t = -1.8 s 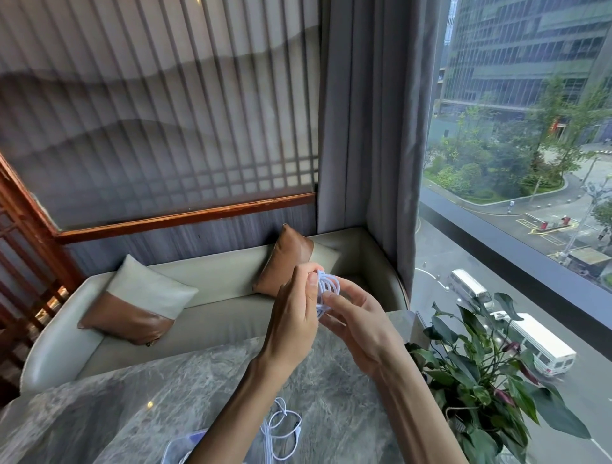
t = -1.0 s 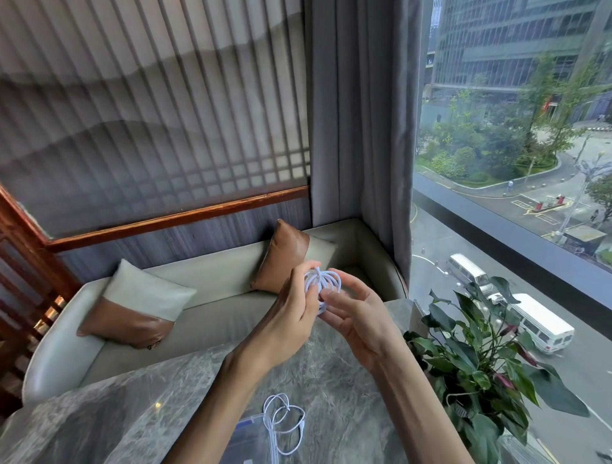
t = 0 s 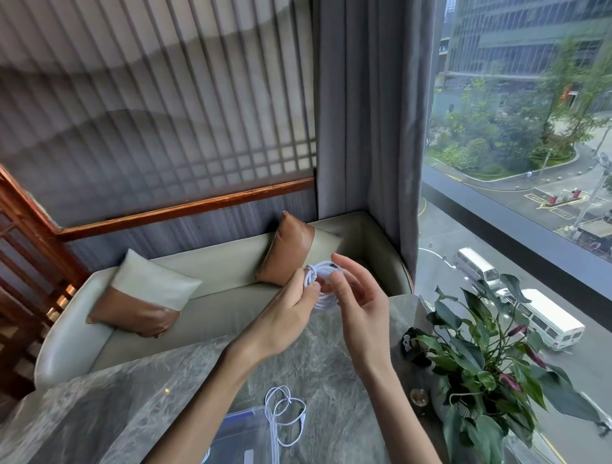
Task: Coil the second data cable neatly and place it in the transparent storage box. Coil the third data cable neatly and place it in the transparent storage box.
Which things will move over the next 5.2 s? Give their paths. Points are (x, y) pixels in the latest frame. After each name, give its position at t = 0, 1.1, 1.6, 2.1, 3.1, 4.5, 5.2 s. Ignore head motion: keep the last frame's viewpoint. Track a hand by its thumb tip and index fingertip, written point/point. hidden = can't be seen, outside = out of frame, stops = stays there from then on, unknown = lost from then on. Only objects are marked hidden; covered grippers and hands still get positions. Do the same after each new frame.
white data cable: (321, 282) (316, 289) (234, 354) (171, 450) (217, 447) hidden hidden
white data cable: (285, 413) (285, 413) (285, 413) (285, 413) (285, 413) (287, 323) (332, 320)
left hand: (316, 280)/(330, 276) (297, 299)/(298, 311) (230, 357)/(239, 358) outside outside (296, 345)/(288, 320) (300, 280)/(291, 285)
right hand: (332, 272)/(331, 257) (333, 253)/(323, 263) (246, 328)/(222, 354) (182, 444)/(173, 444) (223, 447)/(237, 440) (310, 282)/(309, 274) (378, 262)/(384, 241)

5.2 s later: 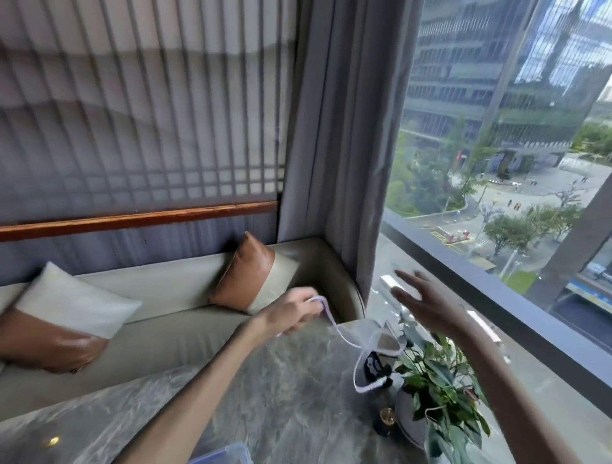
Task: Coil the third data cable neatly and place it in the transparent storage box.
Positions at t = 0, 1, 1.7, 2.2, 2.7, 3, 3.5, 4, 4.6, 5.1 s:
white data cable: (356, 344) (377, 202) (427, 221) (379, 217) (316, 198) (380, 222) (344, 224) (332, 212) (349, 264) (361, 272)
left hand: (320, 307)/(313, 311) (388, 213)/(401, 213) (446, 224)/(471, 217) (376, 229)/(390, 205) (318, 197)/(324, 173) (387, 237)/(404, 212) (340, 234)/(358, 220) (351, 219)/(368, 187) (350, 267)/(367, 262) (343, 253)/(351, 252)
right hand: (391, 291)/(390, 272) (377, 208)/(373, 219) (422, 183)/(413, 189) (429, 188)/(407, 190) (344, 294)/(342, 273) (387, 169)/(385, 179) (376, 220)/(370, 216) (337, 216)/(334, 228) (358, 268)/(363, 252) (374, 259)/(368, 253)

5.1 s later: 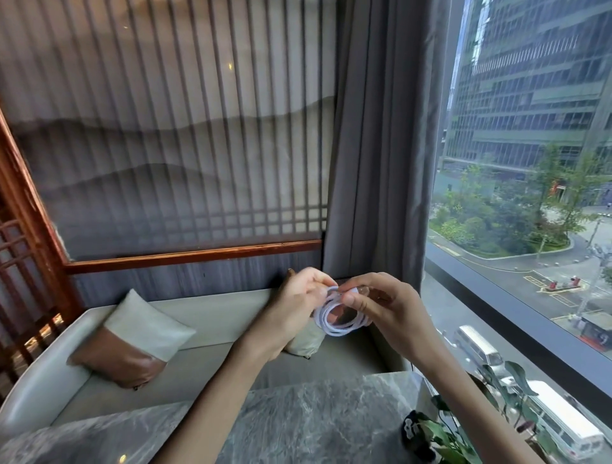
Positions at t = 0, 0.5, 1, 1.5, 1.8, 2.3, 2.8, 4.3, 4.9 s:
white data cable: (341, 312) (351, 308) (369, 306) (355, 310) (361, 307) (364, 307) (377, 301) (271, 408) outside
left hand: (323, 291)/(335, 290) (337, 286)/(353, 286) (351, 285)/(357, 294) (359, 304)/(359, 302) (360, 302)/(365, 303) (362, 323)/(363, 316) (357, 338)/(363, 346) (212, 385)/(218, 374) outside
right hand: (343, 298)/(341, 292) (357, 282)/(357, 288) (370, 285)/(369, 285) (363, 286)/(363, 286) (365, 281)/(361, 276) (369, 269)/(355, 280) (401, 270)/(393, 272) (278, 399)/(274, 395) outside

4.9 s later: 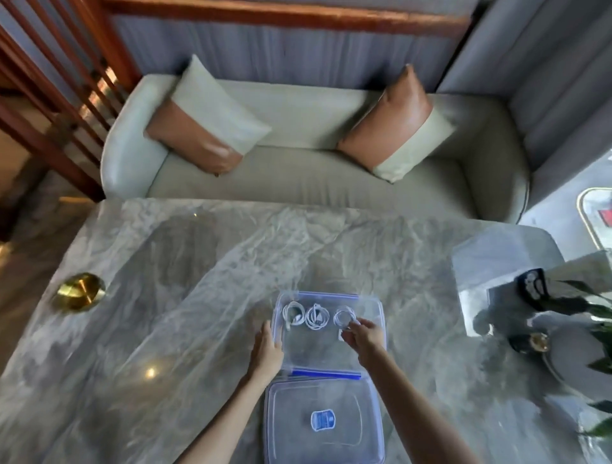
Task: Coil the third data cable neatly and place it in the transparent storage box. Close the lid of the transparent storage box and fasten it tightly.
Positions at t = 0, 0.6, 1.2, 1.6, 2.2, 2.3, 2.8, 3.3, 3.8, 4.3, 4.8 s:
white data cable: (345, 319) (341, 316) (343, 317) (343, 317) (343, 317) (343, 317) (343, 317) (334, 302) (330, 296) (319, 292) (319, 292)
transparent lid with blue label: (323, 421) (323, 421) (323, 421) (314, 432) (264, 338) (297, 318) (327, 322) (338, 321) (338, 314) (333, 309) (333, 310)
transparent storage box with blue latches: (328, 334) (328, 334) (328, 334) (328, 334) (328, 334) (328, 334) (328, 334) (335, 327) (336, 320) (332, 314) (332, 315)
left hand: (276, 339)/(266, 321) (275, 345)/(270, 323) (253, 365)/(242, 359) (274, 428)/(262, 419) (213, 323)/(207, 316) (246, 309)/(238, 296) (277, 313)/(275, 304) (289, 368)/(273, 376) (310, 307)/(303, 307) (306, 307)/(296, 314) (302, 306)/(294, 307)
right hand: (349, 329)/(346, 326) (343, 328)/(350, 319) (399, 370)/(391, 355) (359, 448)/(370, 430) (331, 364)/(324, 363) (357, 350)/(359, 336) (376, 349)/(381, 339) (375, 297)/(387, 283) (354, 337)/(367, 319) (355, 323)/(376, 312) (356, 324)/(364, 325)

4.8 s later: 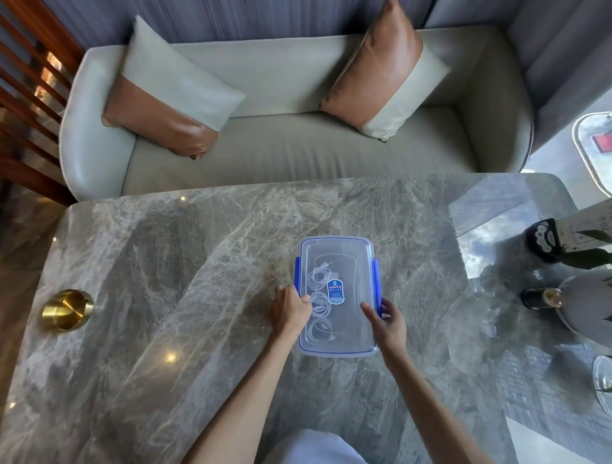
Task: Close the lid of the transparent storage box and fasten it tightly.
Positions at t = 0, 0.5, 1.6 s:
white data cable: (319, 304) (329, 313) (340, 292)
white data cable: (319, 277) (309, 292) (317, 293)
transparent lid with blue label: (337, 294) (331, 293) (331, 273)
transparent storage box with blue latches: (337, 298) (330, 299) (331, 276)
left hand: (304, 295)/(295, 296) (323, 325)/(323, 324) (318, 314)/(302, 282)
right hand: (363, 305)/(371, 304) (361, 273)/(358, 260) (352, 316)/(363, 286)

